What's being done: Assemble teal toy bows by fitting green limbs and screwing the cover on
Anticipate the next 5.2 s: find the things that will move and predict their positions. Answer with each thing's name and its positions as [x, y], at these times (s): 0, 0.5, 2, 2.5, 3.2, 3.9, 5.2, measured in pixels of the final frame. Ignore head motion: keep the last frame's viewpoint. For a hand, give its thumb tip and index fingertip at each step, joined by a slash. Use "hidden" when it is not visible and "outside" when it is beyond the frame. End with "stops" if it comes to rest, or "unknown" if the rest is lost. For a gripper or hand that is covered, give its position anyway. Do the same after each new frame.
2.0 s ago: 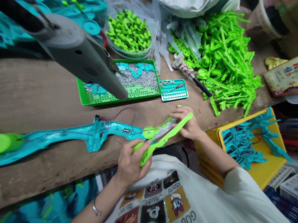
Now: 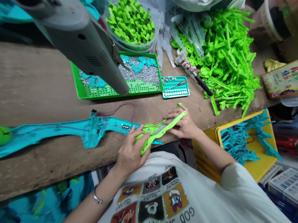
teal toy bow body: [93, 129] [93, 129] [93, 129] [93, 129] [76, 127] [88, 139] [64, 131]
green bow limb cover: [161, 133] [161, 131] [164, 122] [165, 124] [167, 123] [163, 122] [145, 123]
grey hanging electric screwdriver: [81, 46] [81, 46] [81, 46] [81, 46] [81, 46] [81, 46] [102, 26]
left hand: [148, 144]/[151, 134] [149, 143]/[152, 133] [156, 132]/[159, 122] [159, 134]/[158, 122] [156, 139]/[153, 131] [147, 128]/[148, 125] [143, 140]/[138, 123]
right hand: [166, 130]/[164, 124] [167, 131]/[164, 124] [181, 104]/[183, 104] [176, 112]/[175, 111] [165, 126]/[167, 118] [149, 136]/[153, 127] [110, 73]/[109, 41]

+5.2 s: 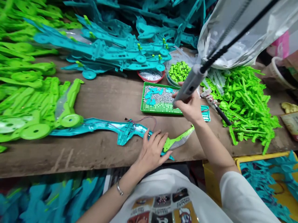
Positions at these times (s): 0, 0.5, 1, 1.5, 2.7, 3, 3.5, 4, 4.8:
grey hanging electric screwdriver: [189, 85] [190, 93] [187, 91] [192, 92] [189, 96] [189, 96] [185, 96] [187, 94] hidden
left hand: [170, 151]/[170, 135] [170, 145]/[168, 131] stops
right hand: [173, 100]/[177, 85] [172, 91]/[172, 90] [170, 92]/[173, 91] [173, 93]/[177, 90] unknown

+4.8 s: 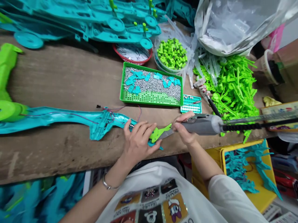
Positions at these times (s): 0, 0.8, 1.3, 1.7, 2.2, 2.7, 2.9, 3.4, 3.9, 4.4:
teal toy bow body: [101, 123] [101, 123] [101, 123] [101, 123] [101, 123] [101, 123] [101, 123] [104, 125] [140, 140] [142, 139]
green bow limb cover: [162, 130] [162, 130] [162, 130] [162, 130] [162, 130] [162, 130] [162, 130] [163, 136] [191, 135] [191, 136]
grey hanging electric screwdriver: hidden [201, 91] [208, 91] [225, 115] [220, 116] [217, 108] [202, 98] [190, 87] [161, 76] [161, 76]
thin red and blue wires: [130, 107] [130, 107] [130, 107] [130, 107] [130, 107] [130, 107] [130, 107] [134, 109] [158, 119] [156, 121]
left hand: [159, 139]/[158, 126] [159, 139]/[157, 126] [158, 140]/[157, 127] [157, 143]/[156, 130] [157, 143]/[156, 130] [158, 144]/[157, 130] [158, 145]/[156, 129] [99, 140]/[102, 129] [129, 145]/[137, 138] [138, 132]/[146, 126]

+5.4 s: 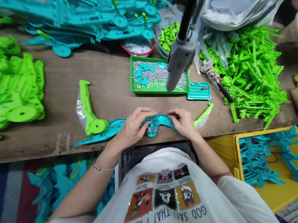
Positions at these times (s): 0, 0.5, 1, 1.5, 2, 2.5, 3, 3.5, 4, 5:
thin red and blue wires: [161, 115] [165, 116] [157, 126] [157, 126] [159, 121] [157, 121] [161, 120] [159, 119] [161, 118] [159, 125]
left hand: [149, 122]/[156, 115] [162, 119]/[165, 111] [158, 117]/[161, 114] [147, 130]/[161, 124] [156, 125]/[158, 124] [157, 128]/[156, 127] [161, 124]/[163, 121] [151, 124]/[149, 115] [155, 124]/[159, 109] [156, 124]/[161, 121]
right hand: [170, 116]/[166, 114] [174, 119]/[169, 118] [154, 139]/[152, 139] [160, 128]/[156, 127] [161, 123]/[157, 119] [161, 121]/[160, 116] [166, 122]/[159, 120] [165, 121]/[162, 120] [167, 118]/[164, 119] [165, 126]/[163, 126]

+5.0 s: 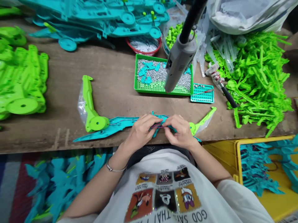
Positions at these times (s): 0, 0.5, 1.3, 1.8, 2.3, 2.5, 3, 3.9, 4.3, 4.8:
thin red and blue wires: [160, 126] [157, 128] [160, 126] [161, 121] [162, 120] [162, 118] [160, 118] [159, 119] [160, 120] [163, 118]
left hand: [157, 125]/[163, 122] [155, 127]/[163, 123] [156, 129]/[162, 122] [156, 127]/[157, 126] [158, 123]/[161, 124] [159, 122]/[158, 121] [159, 120]/[158, 116] [157, 120]/[154, 116] [157, 124]/[157, 115] [160, 122]/[158, 112]
right hand: [166, 127]/[164, 128] [163, 134]/[157, 133] [166, 128]/[162, 127] [168, 120]/[163, 119] [161, 118]/[163, 119] [165, 118]/[163, 117] [163, 121]/[161, 121] [158, 125]/[158, 122] [161, 122]/[157, 123] [165, 121]/[161, 114]

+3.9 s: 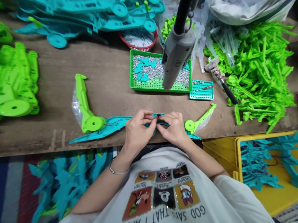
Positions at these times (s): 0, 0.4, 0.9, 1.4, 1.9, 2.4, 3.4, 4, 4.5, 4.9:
left hand: [155, 119]/[152, 114] [156, 123]/[155, 114] [158, 121]/[156, 111] [158, 123]/[158, 112] [161, 118]/[156, 109] [160, 117]/[157, 109] [158, 123]/[162, 120] [162, 131]/[161, 120] stops
right hand: [157, 124]/[156, 121] [159, 121]/[155, 122] [163, 119]/[159, 112] [163, 120]/[162, 117] [163, 119]/[162, 113] [165, 118]/[156, 118] [164, 116]/[159, 115] [161, 116]/[159, 117] [162, 111]/[160, 110] [157, 113]/[159, 113]

